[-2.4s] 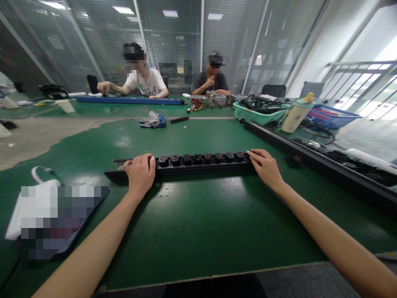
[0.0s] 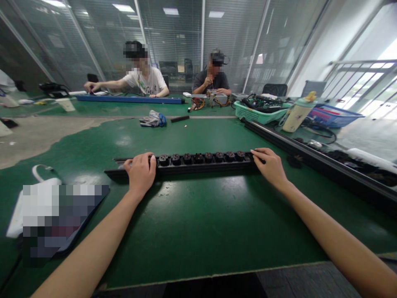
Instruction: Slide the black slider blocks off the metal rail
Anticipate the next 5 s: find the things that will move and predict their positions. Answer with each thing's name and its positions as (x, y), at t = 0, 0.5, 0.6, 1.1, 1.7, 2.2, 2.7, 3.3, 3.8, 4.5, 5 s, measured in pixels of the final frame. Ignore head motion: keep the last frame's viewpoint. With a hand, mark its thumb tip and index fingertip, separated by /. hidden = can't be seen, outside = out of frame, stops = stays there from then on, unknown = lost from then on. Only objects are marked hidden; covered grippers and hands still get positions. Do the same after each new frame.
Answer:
black slider block: (252, 156) (252, 155) (253, 155) (253, 156) (256, 156) (258, 155) (260, 155) (263, 155) (265, 155) (267, 155) (269, 155)
right hand: (254, 156)/(248, 151) (254, 156)/(248, 151) (255, 156)/(249, 151) (255, 156)/(249, 151) (257, 156)/(252, 151) (257, 154)/(252, 151) (259, 154)/(254, 151) (262, 154)/(257, 151) (263, 154)/(258, 152) stops

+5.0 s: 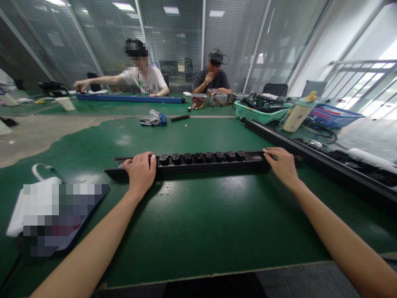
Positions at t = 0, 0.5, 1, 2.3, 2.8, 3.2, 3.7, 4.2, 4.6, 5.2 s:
black slider block: (269, 155) (271, 155) (273, 155) (276, 155) (277, 155) (278, 155) (280, 155) (284, 157) stops
right hand: (266, 154)/(261, 152) (267, 154)/(263, 152) (268, 153)/(264, 152) (271, 153)/(266, 152) (271, 153)/(267, 152) (273, 153)/(268, 152) (275, 153)/(271, 152) (283, 156)/(279, 155) (285, 156)/(281, 156) (248, 159)/(241, 148)

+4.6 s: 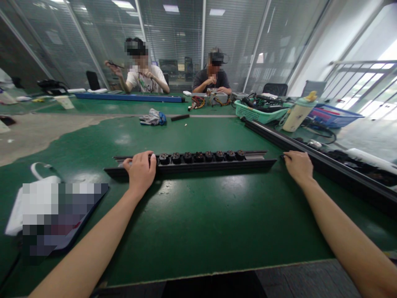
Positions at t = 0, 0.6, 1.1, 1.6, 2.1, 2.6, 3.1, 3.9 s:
right hand: (284, 156)/(281, 155) (247, 159)/(241, 148) (243, 161)/(235, 149) (243, 160)/(234, 152) (243, 160)/(235, 152) (244, 159)/(236, 152) stops

